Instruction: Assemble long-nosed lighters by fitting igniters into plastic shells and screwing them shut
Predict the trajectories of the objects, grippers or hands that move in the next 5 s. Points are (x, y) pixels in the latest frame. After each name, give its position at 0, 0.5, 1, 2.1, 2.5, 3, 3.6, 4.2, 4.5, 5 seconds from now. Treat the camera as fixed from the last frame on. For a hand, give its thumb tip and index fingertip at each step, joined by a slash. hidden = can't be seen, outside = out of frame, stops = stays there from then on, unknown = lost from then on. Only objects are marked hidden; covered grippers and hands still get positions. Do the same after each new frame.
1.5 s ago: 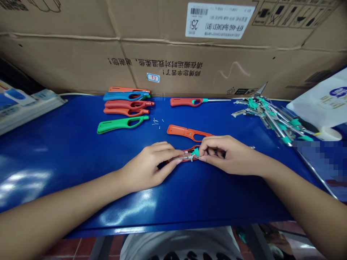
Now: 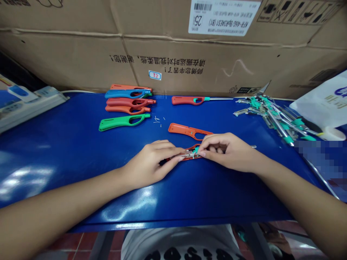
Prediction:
right hand: (198, 153)/(200, 157) (198, 152)/(200, 156) (198, 152)/(199, 156) (197, 154)/(199, 158) (199, 155)/(200, 158) (197, 153)/(197, 156) (196, 154)/(196, 156) (195, 153)/(196, 156) stops

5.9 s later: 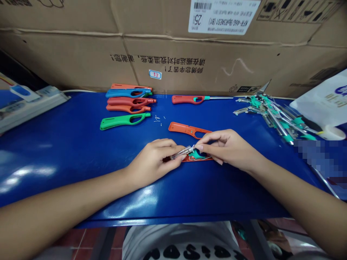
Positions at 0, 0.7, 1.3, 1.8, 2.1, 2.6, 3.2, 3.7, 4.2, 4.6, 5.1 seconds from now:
left hand: (184, 158)/(189, 153) (182, 156)/(188, 148) (175, 162)/(180, 159) (178, 159)/(182, 157) (177, 159)/(182, 158) (180, 163)/(189, 158) (181, 162)/(193, 161) (177, 164)/(194, 161) (177, 164)/(194, 160) stops
right hand: (194, 148)/(195, 150) (197, 148)/(196, 148) (204, 162)/(193, 152) (204, 162)/(193, 151) (202, 157)/(191, 151) (202, 157)/(192, 151) (198, 162)/(190, 153) (204, 161)/(192, 152) (203, 161)/(193, 152) (206, 159)/(192, 151) (211, 157)/(194, 148)

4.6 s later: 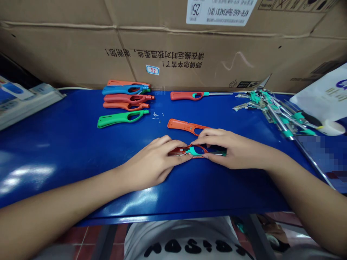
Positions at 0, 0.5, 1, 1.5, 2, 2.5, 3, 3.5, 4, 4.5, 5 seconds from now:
orange lighter shell half (base): (189, 152) (189, 152) (191, 152) (191, 149) (186, 146) (187, 147) (188, 145) (188, 145) (185, 145) (189, 145) (187, 147)
igniter assembly with teal trigger: (193, 152) (193, 152) (193, 151) (192, 148) (189, 145) (190, 145) (196, 143) stops
left hand: (176, 161)/(193, 157) (179, 160)/(192, 157) (178, 162)/(192, 155) (179, 157)/(190, 151) (176, 153)/(187, 147) (178, 154)/(190, 149) (172, 149)/(182, 144) (172, 148)/(177, 145) (175, 150)/(183, 144) (175, 149)/(184, 141) (174, 152)/(184, 140)
right hand: (206, 156)/(191, 148) (210, 153)/(193, 145) (212, 152)/(212, 152) (209, 150)/(211, 149) (222, 147)/(221, 145) (205, 146)/(207, 148) (213, 146)/(217, 148) (216, 145)/(216, 145) (205, 169)/(186, 148) (203, 155)/(187, 132) (251, 111)/(253, 102)

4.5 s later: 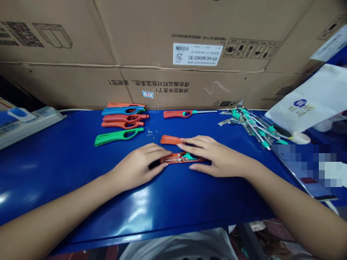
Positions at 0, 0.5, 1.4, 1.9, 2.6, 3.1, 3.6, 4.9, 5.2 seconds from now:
orange lighter shell half (cover): (178, 141) (178, 141) (178, 141) (190, 135) (179, 151) (180, 153) (182, 155) stops
left hand: (168, 164)/(175, 156) (167, 166)/(175, 155) (168, 163)/(177, 154) (168, 162)/(176, 151) (168, 158)/(173, 148) (169, 161)/(174, 150) (170, 161)/(175, 149) (169, 162)/(175, 153) (169, 163)/(175, 153)
right hand: (192, 167)/(178, 147) (233, 126)/(234, 118) (203, 137)/(204, 139) (200, 143)/(200, 138) (199, 149)/(192, 148) (199, 151)/(193, 151) (197, 159)/(198, 158) (196, 162)/(202, 161) (196, 161)/(197, 157)

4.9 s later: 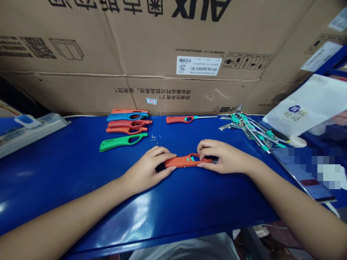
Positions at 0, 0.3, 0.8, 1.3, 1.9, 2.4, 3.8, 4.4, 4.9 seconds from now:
orange lighter shell half (base): (187, 165) (186, 166) (187, 166) (187, 165) (187, 166) (183, 168) (179, 162) (181, 165) (184, 169)
igniter assembly with teal trigger: (192, 159) (193, 159) (193, 159) (193, 160) (192, 161) hidden (182, 155) hidden hidden
orange lighter shell half (cover): (185, 161) (186, 161) (186, 161) (186, 161) (185, 162) (182, 165) (178, 157) (180, 162) (184, 166)
left hand: (175, 167)/(180, 157) (174, 167)/(180, 157) (174, 167)/(180, 157) (174, 167)/(180, 157) (174, 169)/(179, 159) (175, 172)/(177, 162) (173, 166)/(176, 153) (173, 170)/(173, 165) (183, 172)/(179, 172)
right hand: (200, 166)/(206, 165) (200, 165)/(201, 161) (198, 167)/(193, 159) (197, 167)/(194, 159) (196, 168)/(194, 159) (195, 167)/(188, 160) (200, 161)/(199, 157) (194, 163)/(194, 160) (190, 170)/(190, 168)

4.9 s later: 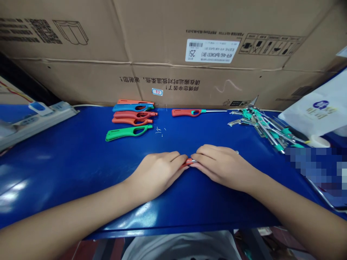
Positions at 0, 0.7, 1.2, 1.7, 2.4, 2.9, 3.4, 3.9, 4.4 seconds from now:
orange lighter shell half (base): (189, 163) (188, 165) (189, 165) (184, 170) (185, 168) (187, 166) (187, 156) (190, 158) (190, 158)
orange lighter shell half (cover): (189, 160) (188, 163) (189, 163) (184, 167) (185, 165) (187, 162) (187, 153) stops
left hand: (187, 166)/(183, 166) (185, 168)/(183, 167) (187, 168)/(184, 167) (188, 174)/(190, 173) (189, 174)/(187, 166) (188, 171)/(184, 164) (177, 160)/(177, 159) (184, 158)/(184, 147) (184, 155)/(182, 150)
right hand: (195, 165)/(194, 163) (197, 165)/(196, 166) (197, 165)/(196, 165) (197, 165)/(195, 166) (196, 166)/(198, 167) (196, 165)/(201, 166) (202, 157)/(199, 150) (200, 151)/(199, 155) (198, 146)/(205, 157)

